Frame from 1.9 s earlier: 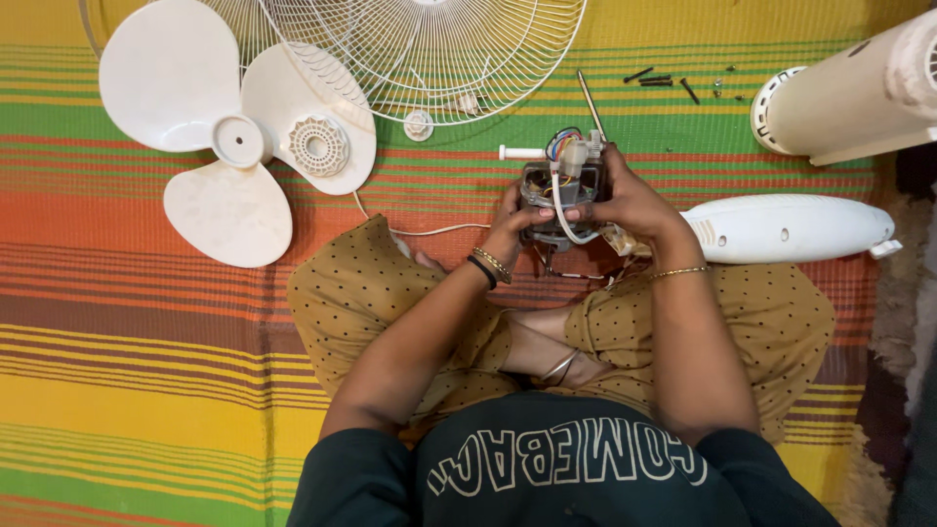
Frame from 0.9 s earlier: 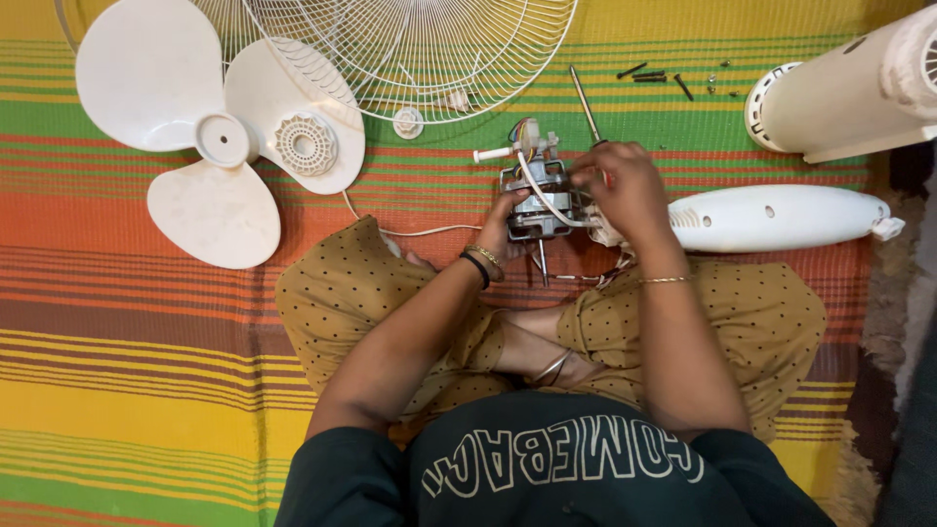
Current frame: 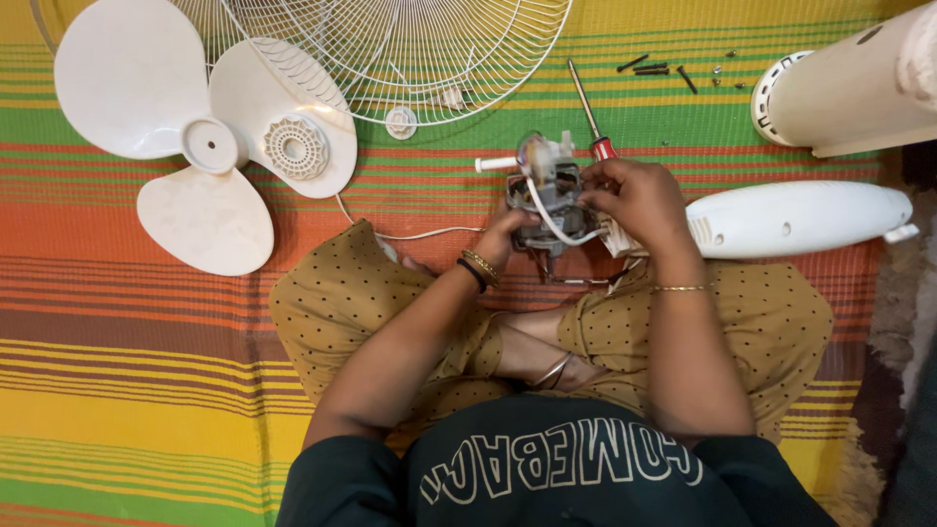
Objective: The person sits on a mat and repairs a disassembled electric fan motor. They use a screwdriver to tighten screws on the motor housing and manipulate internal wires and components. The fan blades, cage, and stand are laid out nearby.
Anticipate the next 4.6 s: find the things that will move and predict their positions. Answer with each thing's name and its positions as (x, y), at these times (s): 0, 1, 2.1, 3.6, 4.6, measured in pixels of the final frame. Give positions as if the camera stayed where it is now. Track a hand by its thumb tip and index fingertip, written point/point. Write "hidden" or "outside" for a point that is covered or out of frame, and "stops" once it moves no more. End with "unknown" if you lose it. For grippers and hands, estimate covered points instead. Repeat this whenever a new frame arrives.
metal fan motor: (548, 199) (550, 173) (545, 155) (558, 158) (538, 185)
left hand: (530, 217)/(537, 194) (533, 211)/(516, 174) (551, 159)/(538, 146) (577, 176)/(497, 109) (538, 204)/(492, 127)
right hand: (581, 199)/(589, 177) (565, 232)/(587, 156) (559, 212)/(557, 183) (573, 228)/(571, 209) (587, 214)/(586, 196)

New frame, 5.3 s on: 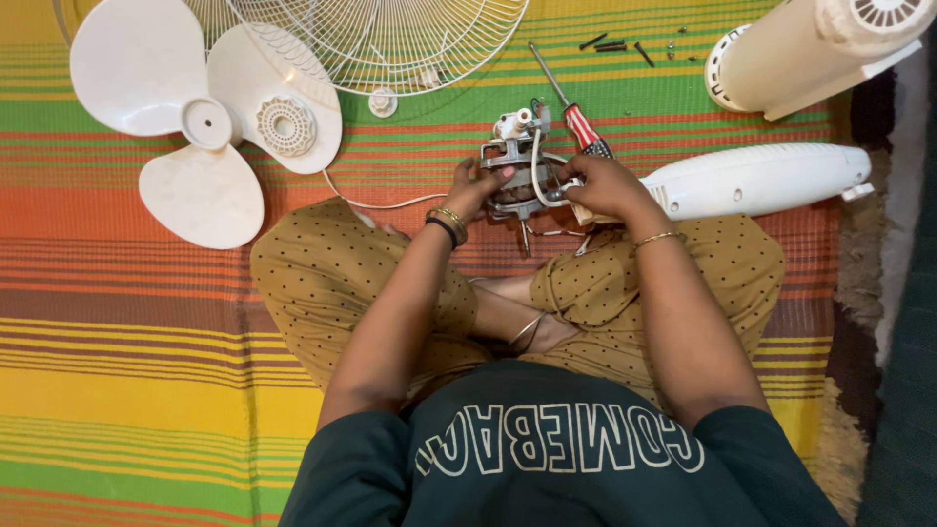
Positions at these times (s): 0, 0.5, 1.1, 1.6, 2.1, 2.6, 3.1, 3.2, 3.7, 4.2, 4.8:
metal fan motor: (518, 173) (526, 168) (531, 153) (540, 152) (547, 149) (540, 154) (527, 170) (527, 171) stops
white fan neck column with control panel: (744, 180) (678, 156) stops
left hand: (510, 173)/(466, 157) (528, 195)/(485, 146) (528, 194)/(481, 131) (533, 198)/(502, 151) (538, 200)/(512, 152) (535, 206)/(518, 146) (537, 202)/(533, 163) (532, 204)/(535, 166) (526, 217)/(540, 186) stops
right hand: (568, 194)/(566, 175) (526, 177)/(537, 145) (519, 177)/(547, 126) (522, 178)/(556, 134) (524, 173)/(566, 129) (523, 187)/(560, 140) (563, 179)/(556, 154) (567, 185)/(562, 148) (539, 207)/(538, 166) (520, 200)/(540, 145) (535, 203)/(538, 146)

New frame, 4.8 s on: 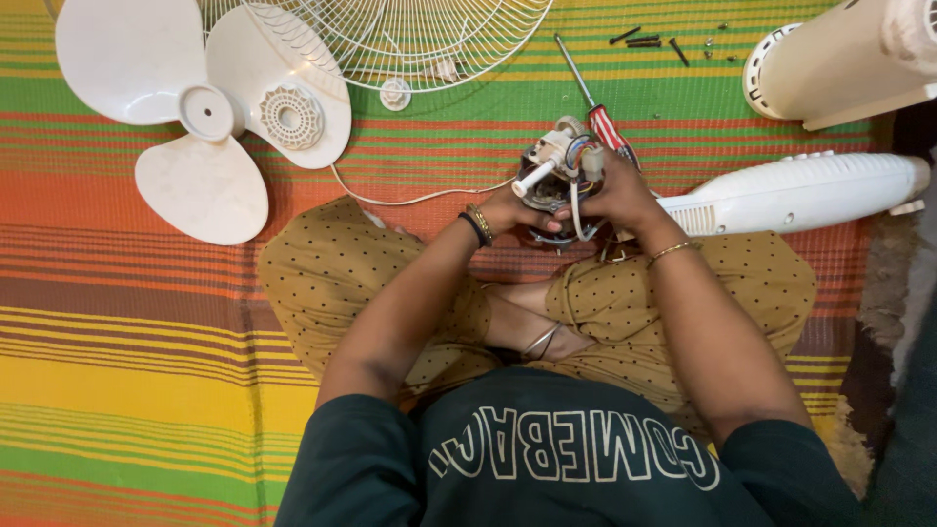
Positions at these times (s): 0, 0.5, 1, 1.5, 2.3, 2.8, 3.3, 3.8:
metal fan motor: (559, 181) (555, 174) (523, 178) (517, 176) (526, 166) (532, 174) stops
screwdriver with flag-pattern handle: (602, 122) (602, 122) (595, 119) (606, 112) (614, 109) (557, 92) (569, 88) (532, 79)
left hand: (552, 228)/(564, 189) (561, 217)/(564, 183) (546, 207)/(528, 176) (533, 196)/(500, 185) (534, 138)/(491, 95) (530, 146)/(518, 117) stops
right hand: (561, 215)/(566, 154) (566, 201)/(560, 148) (599, 150)/(605, 130) (604, 156)/(642, 131) (635, 95)/(686, 63) (570, 79)/(612, 44) (599, 72)/(640, 44) (533, 82)/(578, 28)

